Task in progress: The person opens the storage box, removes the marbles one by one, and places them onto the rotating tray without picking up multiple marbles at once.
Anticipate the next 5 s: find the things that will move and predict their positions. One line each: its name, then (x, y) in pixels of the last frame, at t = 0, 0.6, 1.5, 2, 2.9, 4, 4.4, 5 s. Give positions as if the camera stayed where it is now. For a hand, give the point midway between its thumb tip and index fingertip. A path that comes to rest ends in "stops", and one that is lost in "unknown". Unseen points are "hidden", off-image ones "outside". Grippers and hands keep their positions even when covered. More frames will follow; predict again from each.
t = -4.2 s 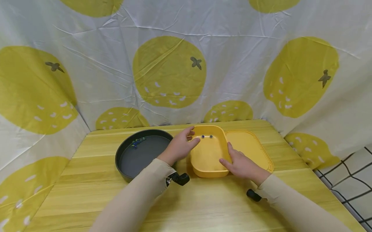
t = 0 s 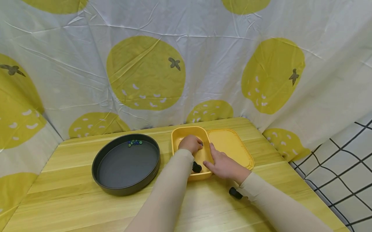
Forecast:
blue glass marble: (202, 144) (180, 143) (143, 139) (131, 144) (137, 155) hidden hidden hidden
left hand: (207, 146) (207, 141) (148, 140) (134, 145) (150, 141) (200, 136) (198, 139) (197, 139)

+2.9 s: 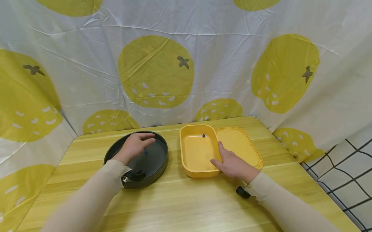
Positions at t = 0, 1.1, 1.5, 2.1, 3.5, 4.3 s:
blue glass marble: (203, 136) (203, 136) (203, 136) (203, 136) (212, 141) (211, 142)
left hand: (158, 138) (208, 134) (206, 137) (204, 138) (213, 145) (213, 145)

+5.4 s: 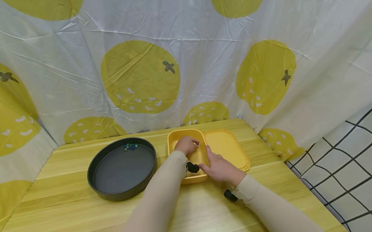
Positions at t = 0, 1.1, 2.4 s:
blue glass marble: (197, 143) (177, 136) (128, 146)
left hand: (204, 146) (184, 137) (133, 146)

